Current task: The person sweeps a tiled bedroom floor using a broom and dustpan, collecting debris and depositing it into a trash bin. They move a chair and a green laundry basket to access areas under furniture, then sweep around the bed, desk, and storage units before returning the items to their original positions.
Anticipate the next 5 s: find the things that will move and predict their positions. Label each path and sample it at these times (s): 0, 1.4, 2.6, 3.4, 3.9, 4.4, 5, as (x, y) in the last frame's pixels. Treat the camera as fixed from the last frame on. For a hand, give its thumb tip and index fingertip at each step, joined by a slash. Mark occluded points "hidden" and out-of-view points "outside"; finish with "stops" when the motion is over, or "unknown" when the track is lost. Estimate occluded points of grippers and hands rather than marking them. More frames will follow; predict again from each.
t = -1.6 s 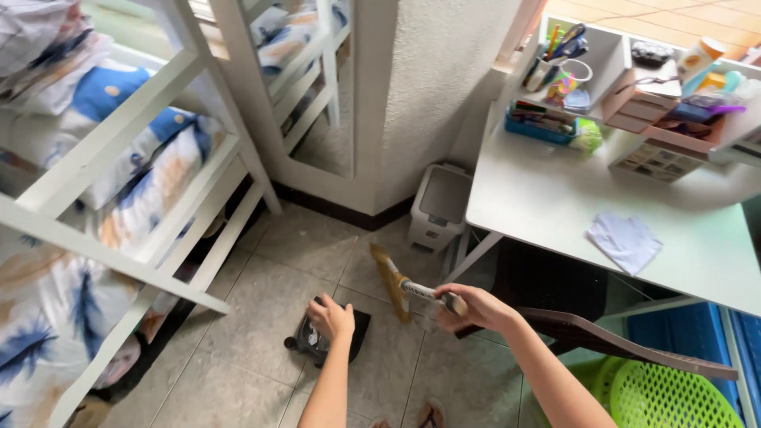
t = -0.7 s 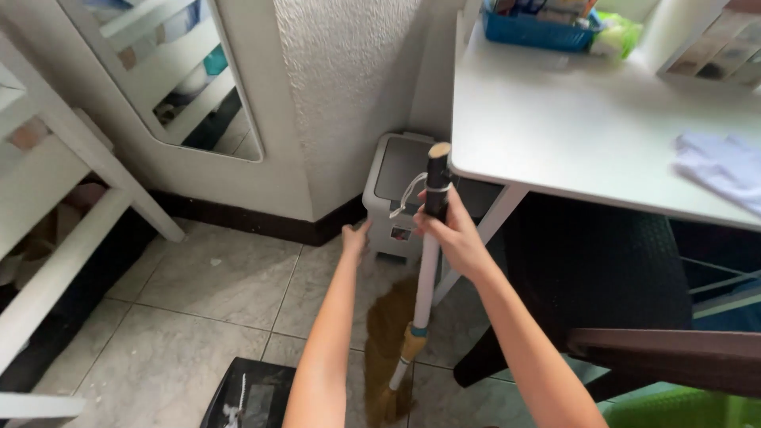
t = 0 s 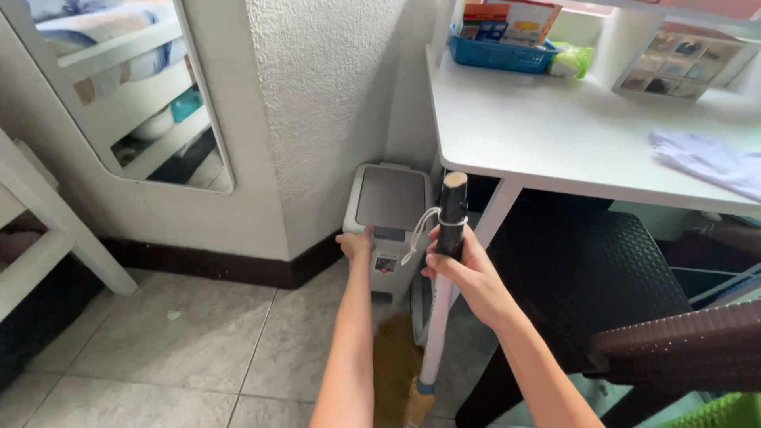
straw broom with white handle: (428, 369) outside (402, 213) (399, 223) (367, 198) (353, 316) (387, 318)
white trash bin with gray lid: (388, 224) (185, 326) (172, 312) stops
left hand: (369, 229)/(341, 239) (130, 370)/(101, 408) (419, 256)/(431, 269) (273, 382)/(246, 376) (219, 381)/(197, 357) outside outside
right hand: (428, 260)/(430, 238) (390, 288)/(408, 274) (569, 4)/(468, 141) (406, 302)/(419, 296) (529, 281)/(484, 254) (521, 398)/(475, 352) (451, 390)/(441, 382)

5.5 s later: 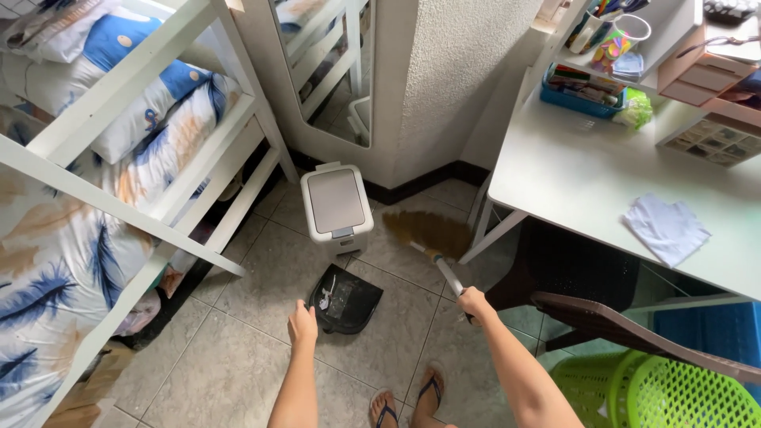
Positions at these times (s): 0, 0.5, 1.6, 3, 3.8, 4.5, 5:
straw broom with white handle: (439, 260) (392, 331) (412, 294) (393, 285) (410, 218) (428, 219) (466, 228)
black long-handled dustpan: (345, 301) (345, 324) (333, 344) (330, 311) stops
white trash bin with gray lid: (337, 207) (337, 207) (337, 207) (337, 207) (337, 207) (357, 219) (439, 215)
left hand: (312, 309)/(305, 307) (314, 341)/(309, 336) (284, 366)/(281, 360) (277, 329)/(257, 333) (325, 232)/(310, 239) (342, 248)/(327, 247) (414, 231)/(399, 227)
right hand: (457, 303)/(460, 297) (449, 374)/(445, 365) (477, 356)/(468, 349) (409, 281)/(403, 260) (424, 198)/(434, 193) (457, 206)/(459, 207) (495, 221)/(496, 221)

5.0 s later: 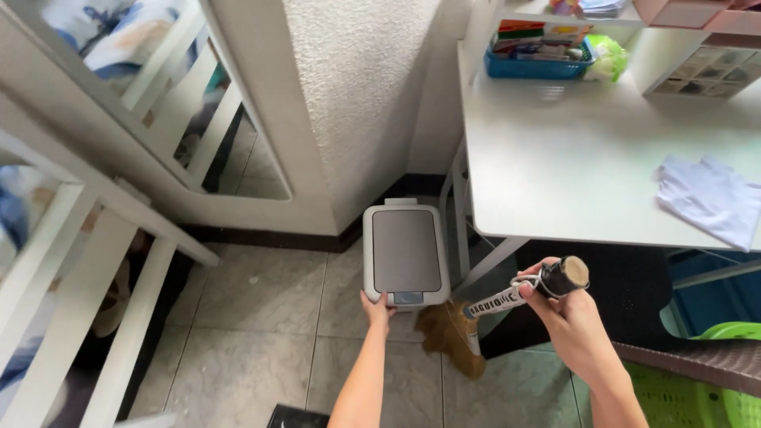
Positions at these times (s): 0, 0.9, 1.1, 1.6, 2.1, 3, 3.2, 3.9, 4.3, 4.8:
straw broom with white handle: (476, 309) (496, 287) (496, 300) (414, 302) (366, 331) outside outside outside outside outside
black long-handled dustpan: (297, 418) (297, 418) (297, 418) (297, 418) (297, 418) outside outside outside outside outside
white trash bin with gray lid: (405, 253) (417, 217) stops
left hand: (383, 292)/(361, 290) (413, 260)/(404, 250) (409, 296)/(391, 292) (458, 327)/(456, 335) outside outside outside outside outside outside
right hand: (523, 285)/(521, 281) (531, 274)/(534, 269) (532, 281)/(532, 265) (546, 405)/(489, 405) (445, 419)/(439, 376) outside outside outside outside outside

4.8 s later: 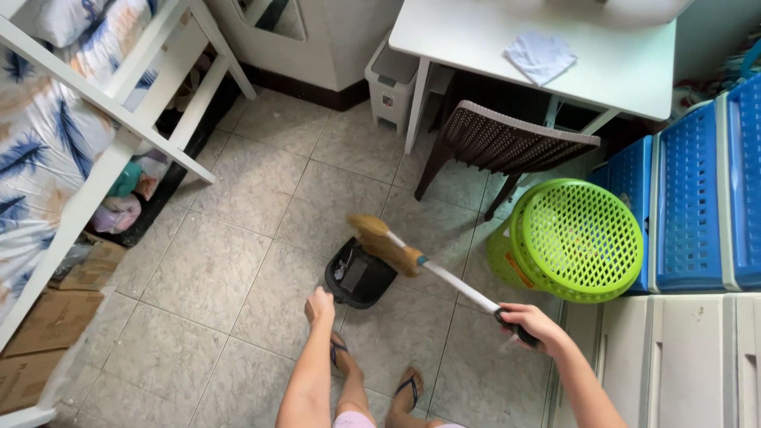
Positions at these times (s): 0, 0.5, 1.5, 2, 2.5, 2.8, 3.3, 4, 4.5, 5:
straw broom with white handle: (424, 262) (435, 294) (498, 231) (566, 207) (523, 300) (481, 319) (454, 261) (468, 185) (493, 166) (484, 165)
black long-handled dustpan: (359, 273) (327, 316) (353, 278) stops
brown plastic chair: (499, 133) (499, 133) (499, 133) (496, 133) (452, 183) (406, 204) (345, 183) (327, 150) stops
left hand: (326, 294)/(323, 294) (289, 335)/(290, 335) (477, 159)/(481, 116) (495, 127)/(499, 132) (425, 199)/(425, 207) (350, 223)/(350, 228) (307, 199)/(301, 193) (310, 192)/(307, 186) (411, 234)/(400, 215) (411, 237)/(398, 225)
right hand: (501, 316)/(499, 308) (444, 340)/(443, 336) (491, 227)/(496, 215) (568, 188)/(575, 189) (539, 264)/(545, 264) (512, 281)/(524, 264) (499, 243)/(487, 256) (477, 248)/(478, 250) (493, 239)/(504, 225) (476, 205)/(480, 199)

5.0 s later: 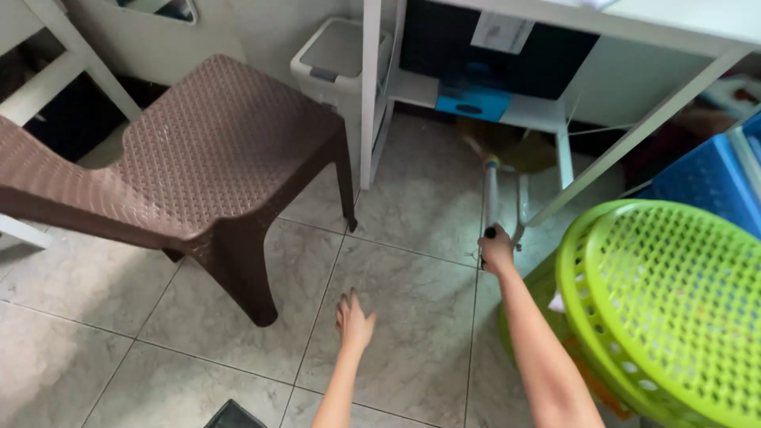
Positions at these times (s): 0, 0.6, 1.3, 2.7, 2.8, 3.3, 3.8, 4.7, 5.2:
straw broom with white handle: (491, 169) (441, 157) (475, 162) (460, 268) (477, 264) (503, 179) (481, 201) (581, 140) (440, 284)
left hand: (376, 308)/(352, 288) (372, 307)/(355, 292) (399, 287)/(387, 274) (363, 340)/(356, 329) (365, 340)/(358, 328) (365, 331)/(359, 321) (387, 351)/(378, 342) outside/(218, 426) outside
right hand: (485, 241)/(489, 231) (462, 228)/(468, 211) (490, 244)/(498, 227) (571, 394)/(555, 347) (607, 411)/(598, 360) (510, 233)/(508, 227) (503, 289)/(498, 281) (684, 257)/(653, 256) (487, 383)/(480, 389)

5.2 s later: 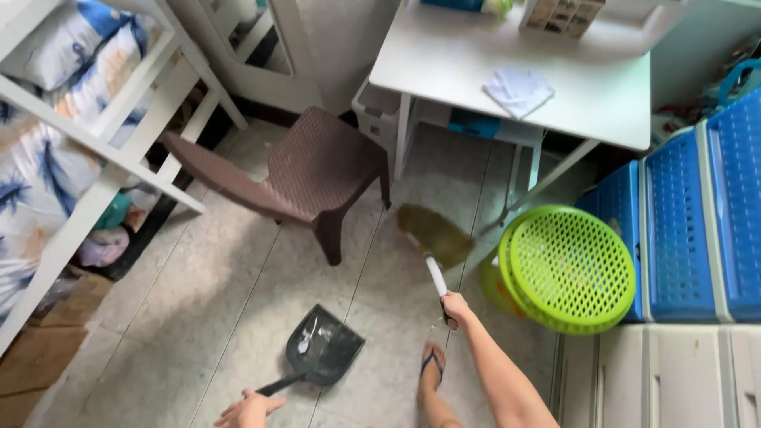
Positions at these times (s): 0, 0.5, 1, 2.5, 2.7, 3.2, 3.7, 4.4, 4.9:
straw broom with white handle: (429, 257) (420, 269) (475, 181) (435, 336) (387, 346) (291, 366) (315, 343) (260, 352) outside
black long-handled dustpan: (322, 348) (319, 348) (328, 325) (270, 379) (271, 375) (271, 375) (242, 392) outside outside
left hand: (285, 395)/(240, 389) (262, 373)/(259, 378) (270, 351)/(267, 355) (214, 398)/(209, 398) (223, 396)/(217, 396) (209, 403)/(201, 400) (196, 421)/(189, 421) outside outside
right hand: (444, 299)/(442, 302) (468, 326)/(466, 315) (484, 217)/(482, 222) (442, 383)/(440, 378) (399, 395)/(396, 395) outside/(362, 415) (333, 390)/(334, 385) (285, 403)/(289, 393) outside

